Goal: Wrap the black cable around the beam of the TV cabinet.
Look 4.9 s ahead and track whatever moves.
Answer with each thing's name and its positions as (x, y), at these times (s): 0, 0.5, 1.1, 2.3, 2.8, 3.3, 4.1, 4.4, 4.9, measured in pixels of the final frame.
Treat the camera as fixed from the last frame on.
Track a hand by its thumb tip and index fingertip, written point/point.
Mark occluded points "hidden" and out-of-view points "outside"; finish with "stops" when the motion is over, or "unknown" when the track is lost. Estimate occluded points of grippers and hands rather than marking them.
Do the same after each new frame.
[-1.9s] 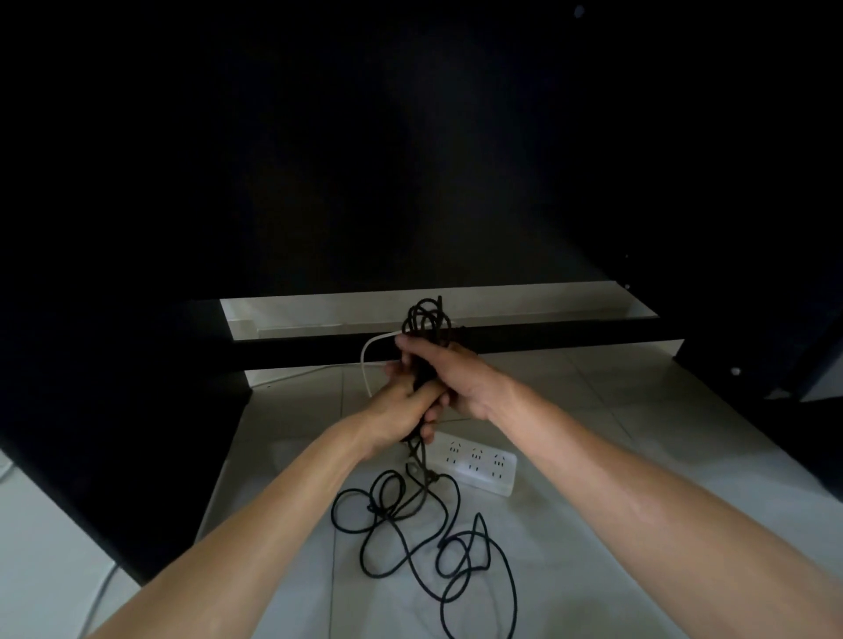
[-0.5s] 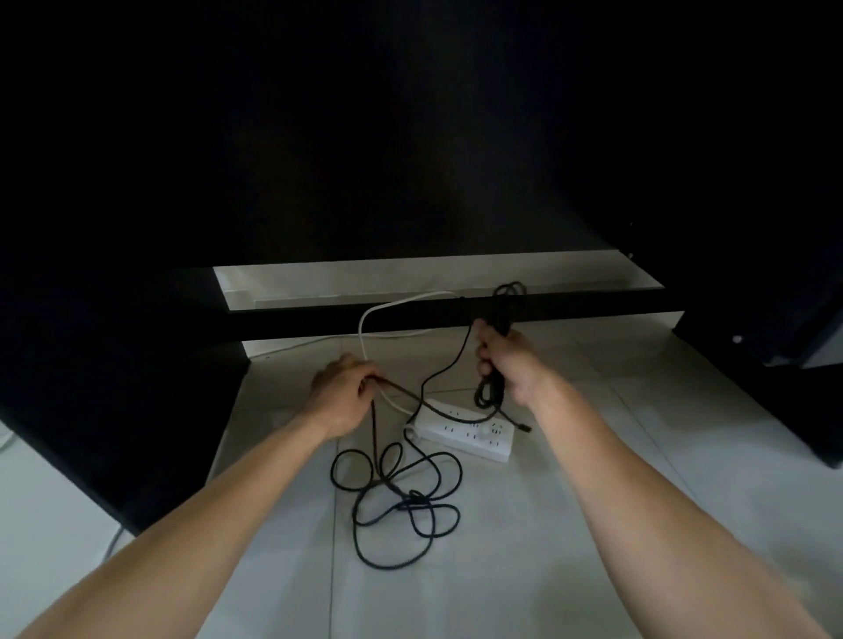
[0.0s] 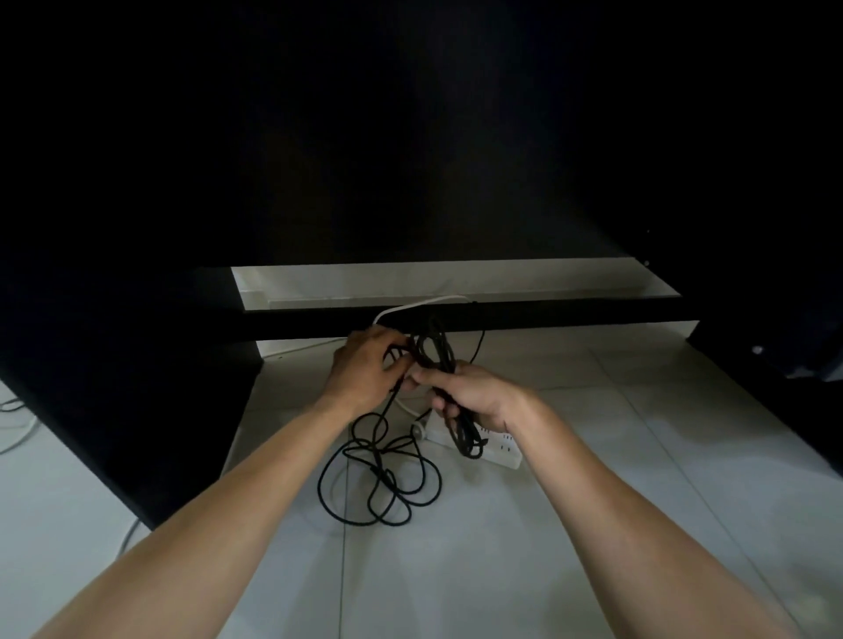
black cable: (449, 386) (465, 396) (487, 374) (484, 358) (486, 373) (456, 376) (489, 368) (496, 394) (467, 380)
left hand: (409, 352)/(408, 340) (375, 331)/(393, 318) (373, 348)/(390, 340) (420, 368)/(431, 382) (480, 378)/(465, 372) (444, 347)/(447, 374) (420, 366)/(411, 381) (373, 309)/(382, 319) (419, 336)/(433, 354)
right hand: (413, 369)/(404, 390) (431, 361)/(429, 375) (457, 340)/(448, 346) (481, 318)/(475, 326) (485, 335)/(475, 336) (446, 317)/(435, 336) (467, 326)/(473, 346) (465, 359)/(464, 389) (438, 342)/(429, 362)

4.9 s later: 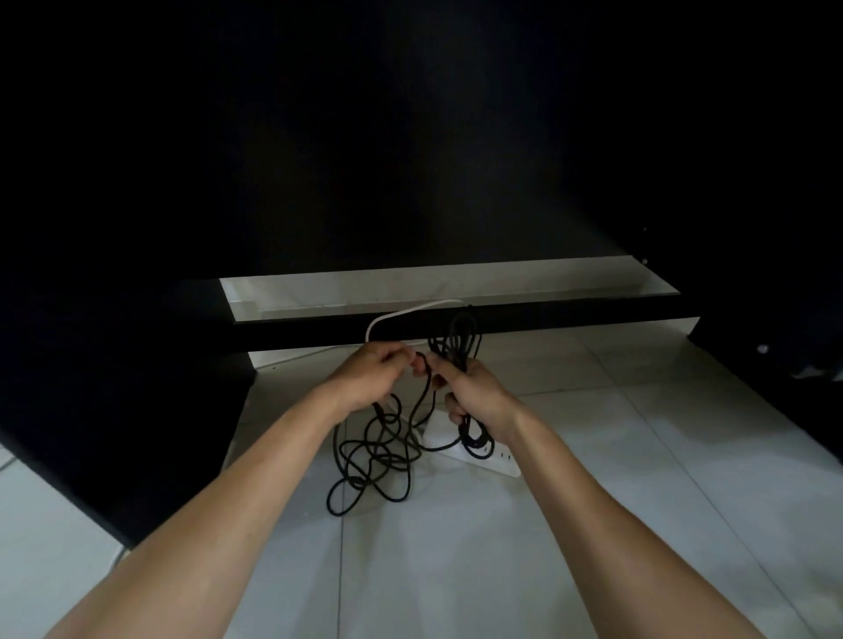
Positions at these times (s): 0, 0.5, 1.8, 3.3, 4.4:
black cable: (461, 389) (450, 405) (508, 400) (517, 382) (506, 349)
left hand: (410, 345)/(425, 363) (413, 345)/(409, 367) (340, 339)/(368, 345) (384, 336)/(387, 367) (381, 351)/(396, 351)
right hand: (430, 350)/(420, 372) (410, 371)/(404, 386) (485, 353)/(466, 359) (498, 332)/(491, 339) (510, 302)/(511, 317)

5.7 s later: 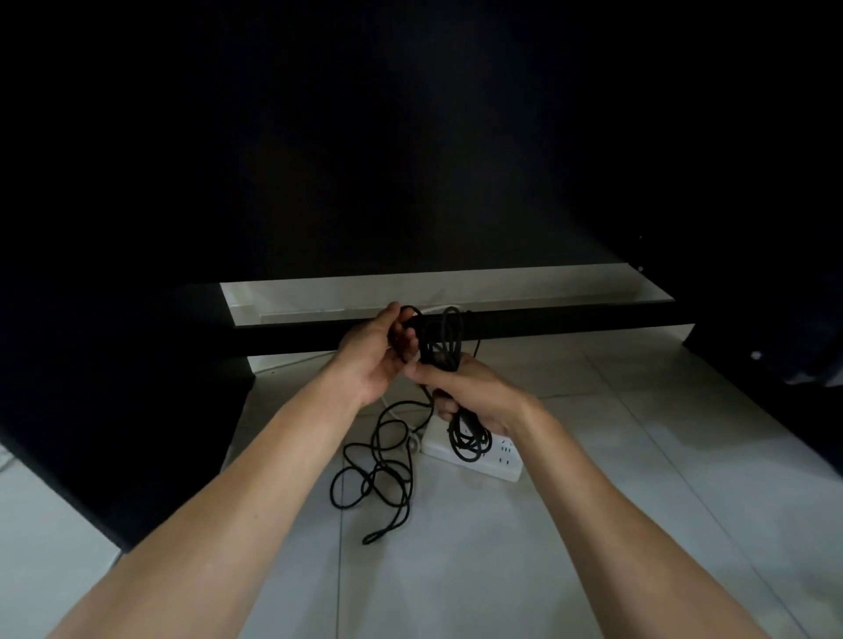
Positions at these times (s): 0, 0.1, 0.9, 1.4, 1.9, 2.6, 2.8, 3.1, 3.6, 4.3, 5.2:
black cable: (453, 387) (453, 388) (464, 385) (452, 370) (426, 375) (328, 349) (330, 365) (381, 377) (385, 390) (383, 386) (359, 350)
left hand: (400, 306)/(415, 313) (400, 307)/(414, 315) (438, 354)/(462, 390) (458, 384)/(462, 348) (443, 361)/(446, 348) (347, 325)/(350, 332) (355, 337)/(354, 342) (414, 341)/(421, 350) (429, 357)/(416, 382) (428, 358)/(421, 375) (384, 326)/(378, 330)
right hand: (400, 368)/(407, 377) (404, 372)/(407, 383) (439, 340)/(442, 357) (431, 327)/(431, 343) (407, 329)/(398, 345) (446, 384)/(457, 402) (457, 373)/(458, 378) (418, 340)/(420, 340) (403, 330)/(429, 344) (404, 322)/(416, 360) (421, 397)/(413, 400)

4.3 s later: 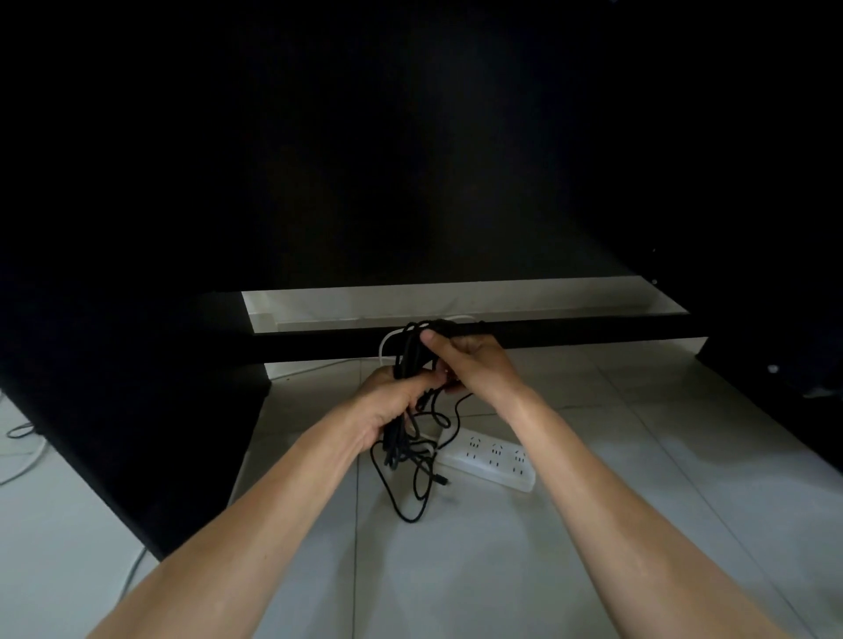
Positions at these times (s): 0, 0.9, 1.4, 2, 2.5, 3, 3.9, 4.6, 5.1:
black cable: (402, 393) (378, 358) (384, 372) (369, 350) (367, 342) (376, 341) (363, 374) (416, 380) (429, 387)
left hand: (446, 366)/(438, 383) (402, 335)/(396, 338) (410, 348)/(408, 360) (385, 321)/(388, 332) (385, 308)/(391, 319) (399, 320)/(409, 322) (380, 348)/(381, 358) (434, 340)/(457, 349) (462, 373)/(463, 390)
right hand: (423, 330)/(434, 368) (437, 405)/(430, 407) (436, 363)/(433, 372) (420, 440)/(416, 464) (444, 385)/(431, 389) (422, 353)/(409, 358) (450, 372)/(437, 382) (448, 311)/(439, 307) (460, 312)/(453, 314)

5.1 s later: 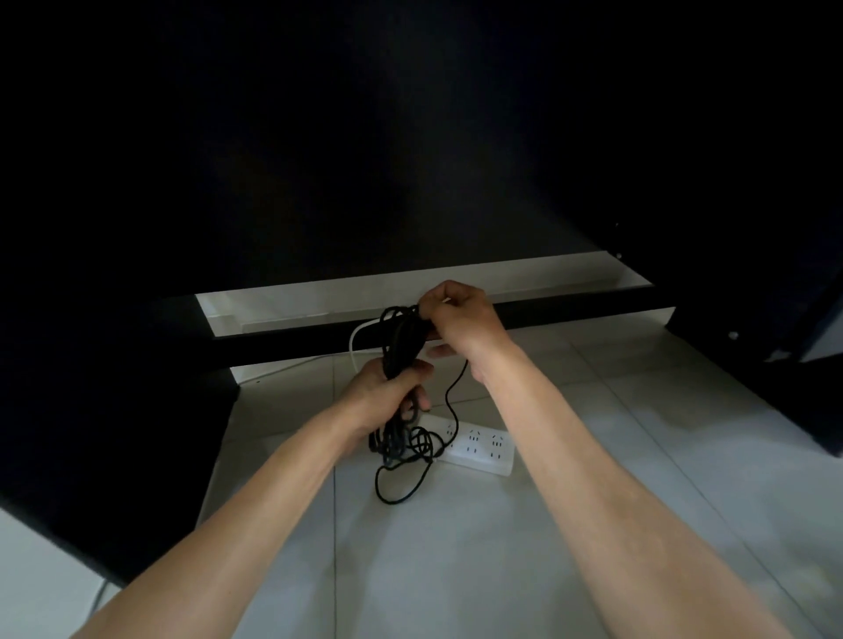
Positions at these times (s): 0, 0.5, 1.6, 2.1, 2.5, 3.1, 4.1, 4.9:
black cable: (396, 382) (380, 367) (383, 375) (390, 378) (370, 368) (332, 343) (321, 341) (398, 356)
left hand: (430, 365)/(433, 383) (400, 339)/(397, 355) (431, 354)/(421, 355) (425, 347)/(421, 358) (384, 333)/(389, 342) (337, 310)/(343, 320) (320, 280)/(324, 304) (428, 345)/(433, 334)
right hand: (424, 302)/(417, 305) (404, 342)/(393, 349) (401, 327)/(409, 324) (410, 330)/(402, 339) (401, 347)/(396, 329) (451, 381)/(445, 389) (443, 372)/(431, 376) (372, 313)/(373, 322)

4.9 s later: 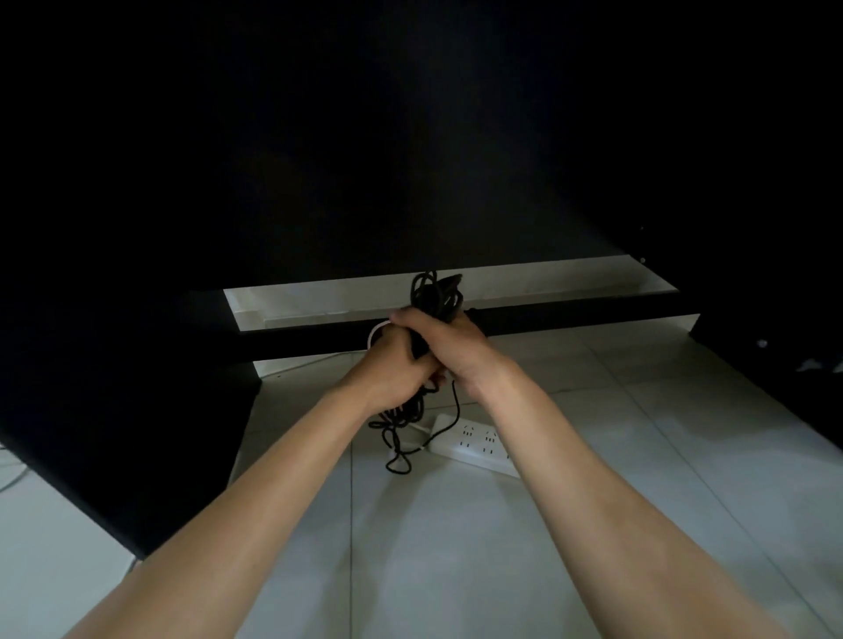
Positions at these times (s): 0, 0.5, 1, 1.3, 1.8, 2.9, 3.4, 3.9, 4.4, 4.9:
black cable: (418, 353) (439, 364) (491, 347) (509, 335) (516, 370) (487, 387) (511, 383) (497, 381) (452, 411) (497, 390)
left hand: (447, 343)/(452, 332) (456, 367)/(459, 358) (428, 361)/(447, 379) (429, 414)/(434, 401) (392, 334)/(400, 351) (384, 325)/(403, 326) (431, 349)/(457, 355) (412, 302)/(437, 301) (371, 285)/(392, 281) (404, 305)/(411, 317)
right hand: (393, 310)/(394, 319) (416, 327)/(404, 344) (489, 298)/(487, 317) (501, 282)/(502, 301) (479, 354)/(482, 362) (448, 358)/(453, 361) (492, 349)/(497, 355) (485, 345)/(481, 350) (421, 339)/(416, 405) (478, 354)/(469, 361)

